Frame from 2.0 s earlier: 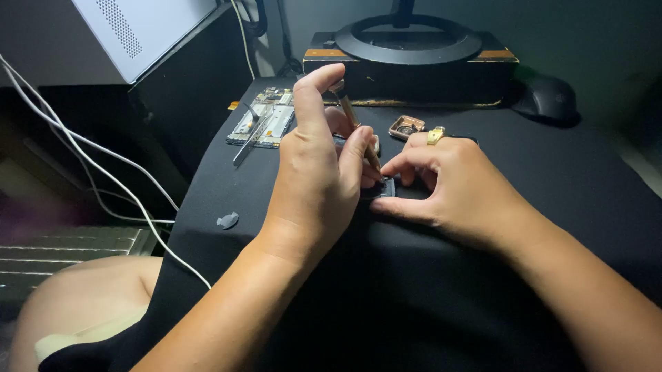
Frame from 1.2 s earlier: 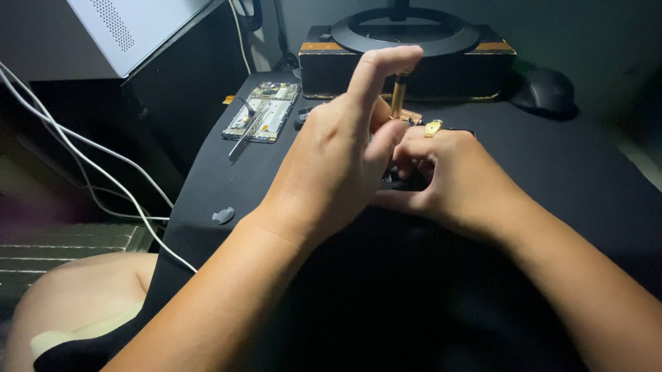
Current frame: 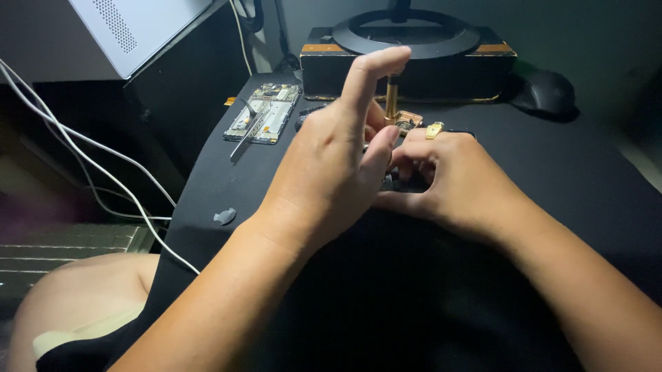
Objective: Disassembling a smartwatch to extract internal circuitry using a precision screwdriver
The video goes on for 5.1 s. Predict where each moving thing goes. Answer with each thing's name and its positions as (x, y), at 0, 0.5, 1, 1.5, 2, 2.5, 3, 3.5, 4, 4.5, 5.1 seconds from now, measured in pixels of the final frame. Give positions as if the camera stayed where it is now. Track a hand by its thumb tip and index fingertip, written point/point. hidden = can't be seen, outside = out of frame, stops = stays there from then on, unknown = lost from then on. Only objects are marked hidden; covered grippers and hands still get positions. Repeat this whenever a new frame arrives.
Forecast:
gold precision screwdriver: (391, 111) (390, 113) (393, 113) (387, 113) (388, 114) (387, 114) (376, 115) (337, 110) (253, 110) (230, 95) (237, 102)
black smartwatch case: (388, 183) (386, 184) (388, 182) (386, 183) (386, 182) (386, 183) (382, 183) (375, 181) (380, 177) (391, 166) (413, 148)
left hand: (387, 140)/(402, 54) (391, 147)/(401, 57) (387, 150)/(404, 52) (384, 145)/(396, 52) (387, 153)/(397, 55) (386, 154)/(393, 55) (381, 154)/(373, 52) (355, 125)/(306, 57) (269, 118)/(252, 103) (242, 95)/(226, 87) (243, 100)/(233, 93)
right hand: (369, 206)/(377, 184) (371, 206)/(408, 189) (371, 204)/(413, 188) (369, 204)/(412, 191) (374, 206)/(412, 190) (373, 206)/(413, 189) (371, 204)/(380, 183) (371, 205)/(378, 175) (377, 193)/(378, 174) (386, 181)/(393, 163) (412, 159)/(415, 144)

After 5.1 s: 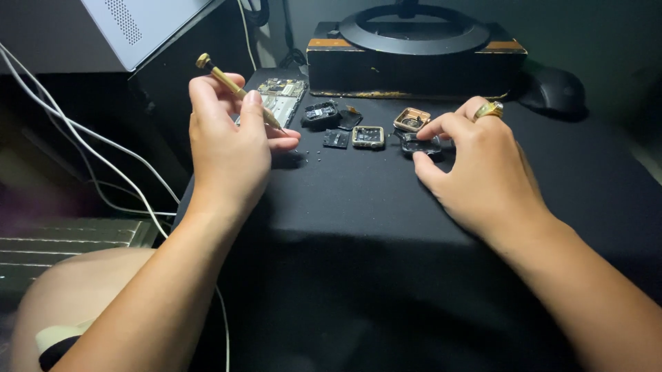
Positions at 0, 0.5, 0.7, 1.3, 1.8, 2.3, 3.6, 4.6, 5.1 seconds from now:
gold precision screwdriver: (242, 96) (253, 95) (252, 97) (283, 91) (343, 103) (346, 108) (357, 109) (381, 105) (379, 105)
black smartwatch case: (421, 146) (416, 143) (414, 142) (408, 139) (408, 139) (408, 139) (408, 139) hidden hidden
gold-rimmed smartwatch case with dark interior: (368, 136) (367, 141) (376, 168) (385, 178) (385, 176) (381, 174) (383, 176) stops
left hand: (249, 94)/(239, 87) (263, 96)/(252, 90) (263, 97)/(252, 90) (296, 96)/(286, 72) (355, 111)/(321, 47) (353, 117)/(328, 55) (364, 125)/(350, 52) (384, 122)/(385, 37) (386, 120)/(380, 41)
right hand: (418, 156)/(422, 141) (372, 164)/(373, 148) (368, 191)/(382, 173) (378, 197)/(380, 162) (378, 196)/(385, 171) (402, 187)/(380, 148) (383, 193)/(377, 169) stops

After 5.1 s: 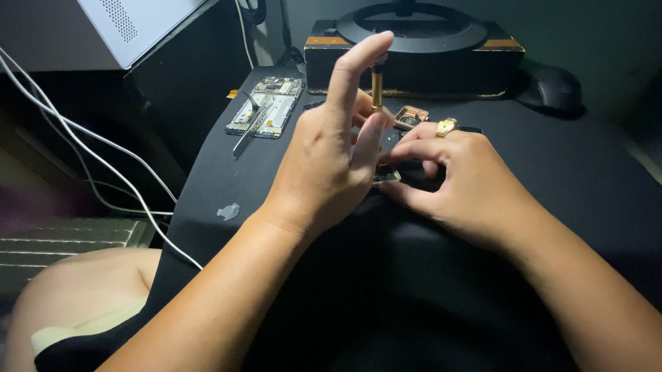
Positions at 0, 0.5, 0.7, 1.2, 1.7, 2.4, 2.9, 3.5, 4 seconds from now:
gold precision screwdriver: (376, 102) (375, 104) (378, 103) (377, 101) (373, 103) (376, 102) (371, 100) (350, 94) (357, 107)
left hand: (383, 118)/(377, 38) (386, 128)/(379, 40) (380, 126)/(383, 38) (381, 119)/(380, 37) (383, 121)/(375, 41) (382, 124)/(377, 35) (378, 120)/(370, 36) (366, 110)/(330, 26) (371, 125)/(347, 45)

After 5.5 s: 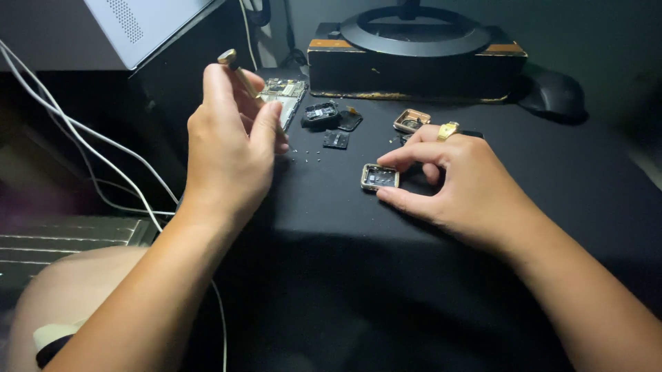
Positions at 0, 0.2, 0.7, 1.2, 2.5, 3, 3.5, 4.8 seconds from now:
gold precision screwdriver: (255, 101) (253, 99) (237, 86) (343, 101) (395, 106) (389, 108) (383, 108) (373, 110)
left hand: (274, 105)/(257, 93) (268, 101)/(251, 94) (254, 83)/(233, 80) (360, 115)/(321, 42) (395, 130)/(413, 43) (385, 131)/(404, 40) (383, 133)/(391, 42) (379, 141)/(373, 44)
right hand: (381, 196)/(375, 166) (381, 197)/(375, 167) (381, 200)/(376, 167) (383, 199)/(380, 157) (382, 197)/(402, 161) (382, 197)/(396, 167) stops

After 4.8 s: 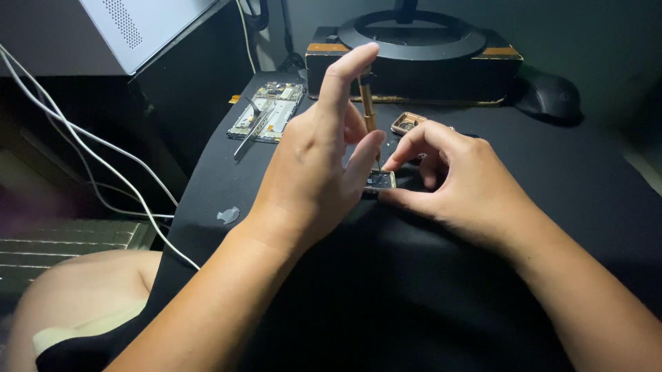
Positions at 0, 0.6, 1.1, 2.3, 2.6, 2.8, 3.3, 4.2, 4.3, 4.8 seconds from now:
gold precision screwdriver: (369, 115) (361, 115) (266, 93) (206, 110) (207, 102) (225, 102) (264, 73) (366, 114) (366, 113) (388, 111)
left hand: (375, 145)/(369, 49) (371, 147)/(354, 54) (285, 104)/(265, 63) (217, 108)/(204, 107) (218, 99)/(205, 99) (234, 101)/(223, 98) (285, 79)/(272, 64) (373, 124)/(355, 56) (374, 125)/(356, 56) (385, 135)/(391, 49)

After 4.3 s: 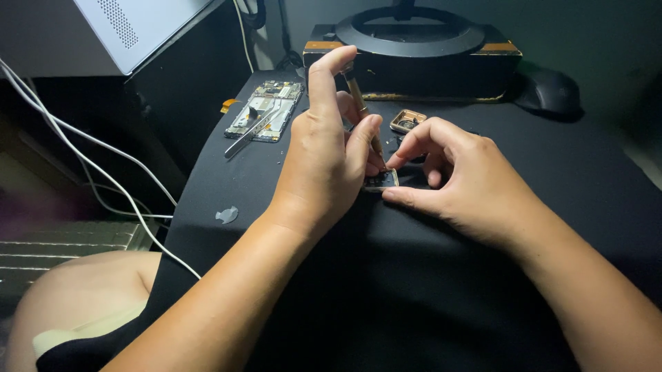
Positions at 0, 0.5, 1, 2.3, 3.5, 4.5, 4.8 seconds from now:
gold precision screwdriver: (363, 111) (385, 108) (389, 109) (384, 109) (383, 106) stops
left hand: (371, 122)/(353, 53) (382, 132)/(388, 45) (392, 140)/(395, 46) (394, 139)/(387, 46) (383, 126)/(383, 42) (388, 135)/(374, 45) (387, 135)/(377, 46)

